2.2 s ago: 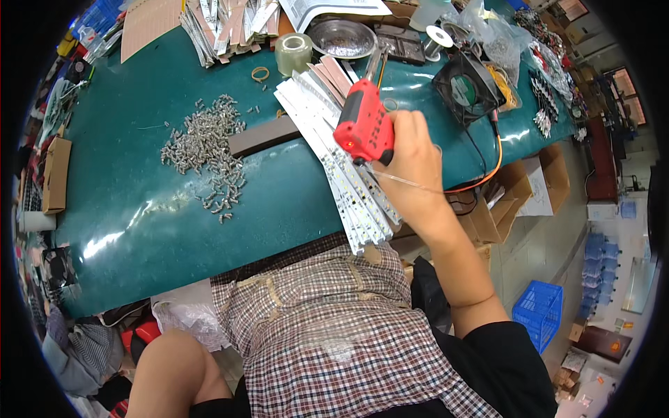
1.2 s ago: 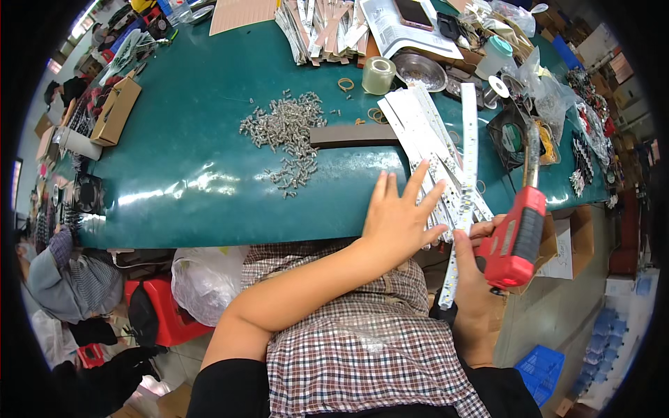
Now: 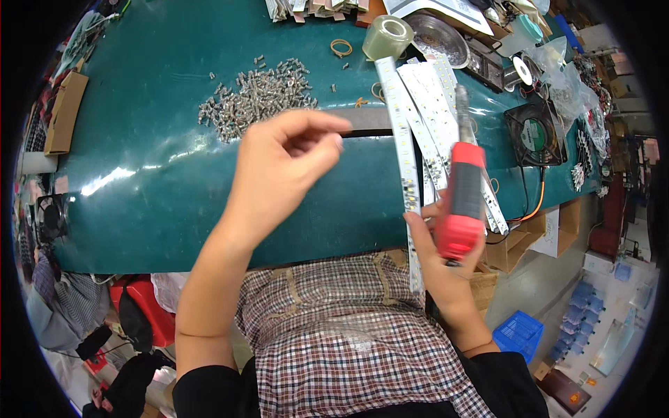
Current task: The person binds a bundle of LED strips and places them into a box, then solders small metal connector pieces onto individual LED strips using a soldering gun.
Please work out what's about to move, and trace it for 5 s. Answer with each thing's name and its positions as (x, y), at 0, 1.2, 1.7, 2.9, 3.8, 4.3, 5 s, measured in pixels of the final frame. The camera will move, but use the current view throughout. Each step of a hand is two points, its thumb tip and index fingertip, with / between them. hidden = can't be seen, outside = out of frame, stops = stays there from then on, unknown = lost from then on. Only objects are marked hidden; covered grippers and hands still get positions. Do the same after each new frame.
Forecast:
red soldering gun: (463, 188) (459, 201) (452, 208) (460, 266) (454, 258) (518, 224) (484, 152)
white LED strip: (406, 169) (389, 182) (384, 184) (372, 173) (374, 172) (374, 172) (381, 173)
small metal connector: hidden (381, 198) (379, 195) (365, 173) (370, 174) stops
left hand: (336, 139)/(341, 129) (373, 196)/(378, 194) (373, 191)/(370, 193) (361, 179)/(371, 163) unknown
right hand: (411, 220)/(438, 192) (389, 243)/(412, 210) (384, 238)/(418, 205) (423, 293)/(428, 276) (419, 286)/(423, 270) (471, 239)/(487, 226) (458, 184)/(483, 164)

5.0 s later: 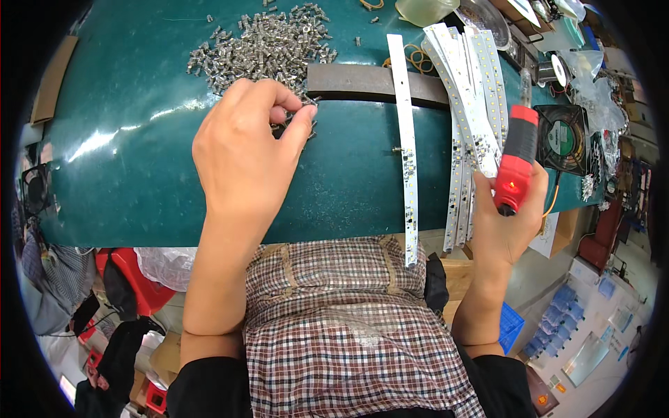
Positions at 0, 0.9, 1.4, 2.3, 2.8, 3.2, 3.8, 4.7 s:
red soldering gun: (518, 146) (536, 220) (514, 214) (509, 203) (505, 212) (511, 205) (528, 220) (458, 252)
white LED strip: hidden (444, 167) (425, 166) (430, 169) (426, 174) (427, 170) (387, 152) (377, 150)
small metal connector: hidden (427, 181) (420, 187) (420, 184) (422, 184) (419, 178) (380, 164) (367, 151)
left hand: (309, 117)/(295, 113) (416, 182)/(418, 166) (409, 185)/(412, 172) (412, 177)/(414, 184) (415, 183)/(401, 180) (416, 176)/(413, 180) (376, 154)/(373, 156) (357, 154)/(370, 137)
right hand: (484, 175)/(516, 160) (452, 232)/(489, 206) (431, 235)/(466, 205) (429, 234)/(467, 198) (422, 232)/(446, 210) (426, 237)/(461, 202) (451, 240)/(474, 219) (418, 281)/(425, 263)

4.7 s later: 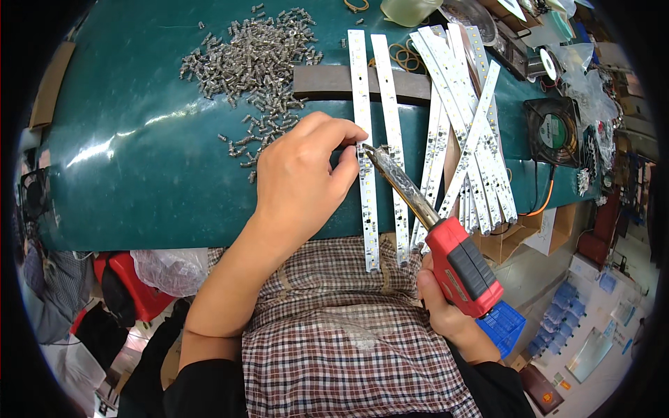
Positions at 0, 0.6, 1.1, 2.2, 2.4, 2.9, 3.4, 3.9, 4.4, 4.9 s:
red soldering gun: (452, 249) (449, 247) (532, 231) (593, 232) (569, 214) (556, 215) (541, 193) (497, 166) stops
white LED strip: (365, 148) (364, 150) (365, 150) (395, 149) stops
white LED strip: hidden hidden hidden (555, 189) (519, 181) (502, 173) (468, 165) (408, 161) (409, 164) (413, 166)
small metal connector: (355, 149) (354, 150) hidden (384, 148) stops
left hand: (346, 153)/(358, 136) (348, 151)/(358, 136) (349, 151)/(357, 140) (366, 157)/(361, 137) (302, 106)/(293, 105) (292, 115)/(291, 108) (326, 111)/(318, 115) (389, 172)/(387, 161) (390, 177)/(387, 166) (393, 176)/(390, 165)
right hand: (413, 279)/(419, 262) (410, 278)/(417, 258) (478, 238)/(493, 224) (527, 235)/(564, 215) (492, 236)/(535, 207) (478, 232)/(520, 204) (457, 227)/(495, 194) (413, 216)/(446, 174) (417, 217)/(439, 182) (415, 220)/(440, 184)

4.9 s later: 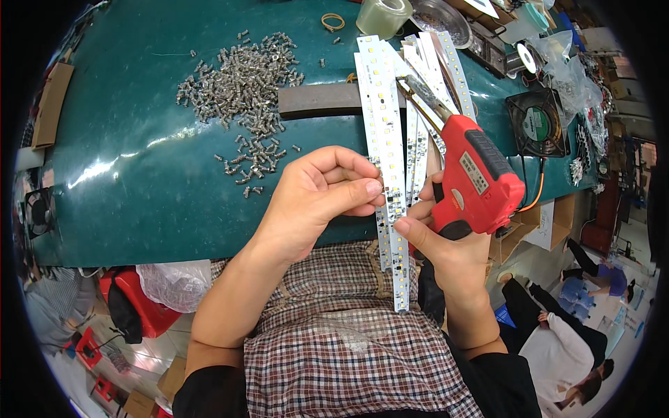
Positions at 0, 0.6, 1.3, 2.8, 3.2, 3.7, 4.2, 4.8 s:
red soldering gun: (475, 167) (457, 179) (466, 256) (443, 245) (439, 244) (443, 246) (473, 256) (460, 255)
white LED strip: (393, 171) (383, 173) (348, 158) (347, 158) (347, 158) (347, 159) (347, 158) (350, 164)
small metal connector: (382, 183) (374, 184) (339, 159) stops
left hand: (374, 182)/(371, 173) (371, 184)/(372, 170) (335, 163)/(336, 143) (332, 160)/(342, 145) (332, 157)/(343, 144) (331, 159)/(343, 144) (337, 167)/(345, 148) (360, 157)/(372, 144)
right hand: (399, 221)/(422, 186) (388, 227)/(419, 195) (415, 284)/(424, 265) (406, 274)/(412, 263) (403, 274)/(408, 258) (407, 277)/(412, 260) (432, 275)/(437, 262) (421, 280)/(427, 260)

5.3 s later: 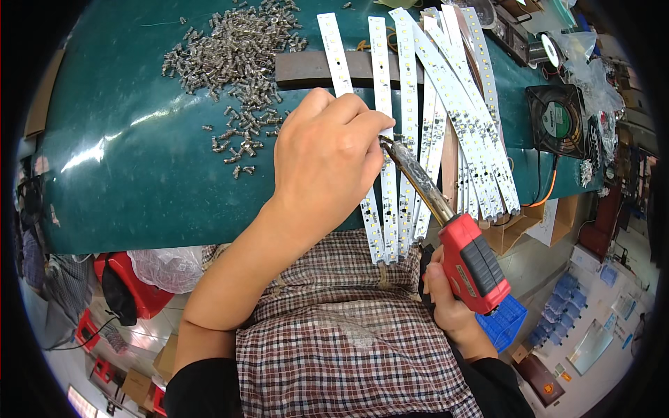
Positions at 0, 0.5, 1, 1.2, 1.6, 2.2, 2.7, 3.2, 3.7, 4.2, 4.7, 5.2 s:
red soldering gun: (464, 246) (558, 222) (505, 120) (495, 118) (498, 116) (496, 110) (508, 103) (622, 241) (614, 271) (508, 197) (494, 188) (489, 186)
white LED strip: (410, 136) (410, 136) (410, 136) (410, 136) (402, 139) (317, 111) (101, 169) (96, 166) stops
white LED strip: (387, 138) (387, 139) (385, 139) (385, 139) (382, 139) (260, 139) (82, 179) (84, 173) stops
white LED strip: (356, 146) (356, 146) (356, 146) (356, 146) (359, 142) (203, 195) (75, 196) (80, 179) stops
white LED strip: hidden hidden hidden hidden hidden hidden hidden (590, 196) (588, 186) (396, 130) (390, 135) (398, 141)
small metal connector: (340, 138) (340, 138) (340, 138) (340, 138) (345, 141) (179, 174) hidden hidden hidden hidden hidden hidden
small metal connector: hidden hidden hidden hidden hidden hidden hidden (213, 129) (276, 142) (367, 168) (376, 164) (381, 160)
left hand: (368, 138)/(383, 125) (368, 136)/(384, 123) (352, 117)/(367, 96) (337, 40)/(329, 15) (416, 41)/(382, 18) outside (83, 89)/(71, 100) (149, 107)/(155, 92) (205, 128)/(200, 121) (356, 168)/(362, 151) (366, 166)/(373, 152) (373, 163)/(377, 147)
right hand: (422, 272)/(428, 255) (504, 224)/(521, 210) (483, 150)/(519, 135) (475, 147)/(513, 131) (476, 147)/(513, 132) (469, 144)/(509, 125) (488, 141)/(514, 119) (576, 220)/(601, 213) (562, 235)/(597, 233) (403, 236)/(449, 189) (399, 221)/(441, 188) (396, 220)/(436, 187)

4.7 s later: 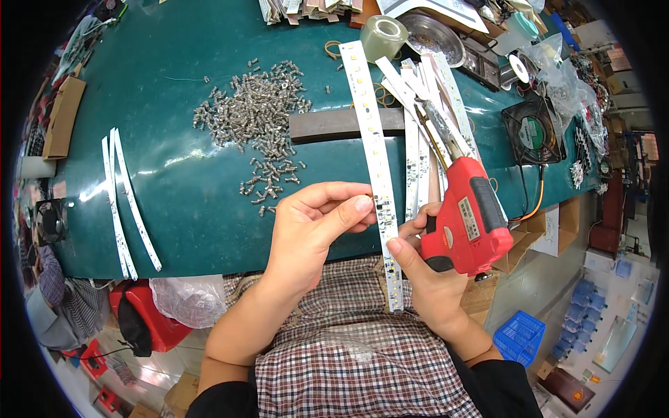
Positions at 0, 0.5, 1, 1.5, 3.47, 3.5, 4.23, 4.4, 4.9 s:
red soldering gun: (467, 204) (464, 203) (458, 217) (487, 238) (466, 149) (460, 145) (593, 200) (593, 209) (561, 213)
white LED strip: (379, 175) (387, 178) (378, 181) (362, 172) (362, 172) (362, 172) (141, 200) (135, 205) (135, 207)
white LED strip: hidden hidden hidden hidden hidden hidden (563, 158) (569, 171) (516, 156)
small metal connector: (371, 199) (375, 195) (372, 198) (354, 171) (355, 170) (355, 170) hidden hidden hidden
left hand: (362, 200)/(368, 189) (368, 197)/(371, 185) (368, 193)/(366, 189) (355, 175)/(349, 168) (361, 190)/(362, 162) (364, 192)/(363, 161) (141, 202)/(134, 177) (134, 195)/(126, 174) (253, 162)/(248, 157)
right hand: (393, 241)/(425, 211) (391, 241)/(421, 211) (384, 251)/(407, 220) (419, 264)/(434, 237) (460, 183)/(483, 157) (455, 178)/(477, 151) (541, 204)/(569, 184) (549, 216)/(578, 190) (493, 236)/(530, 200)

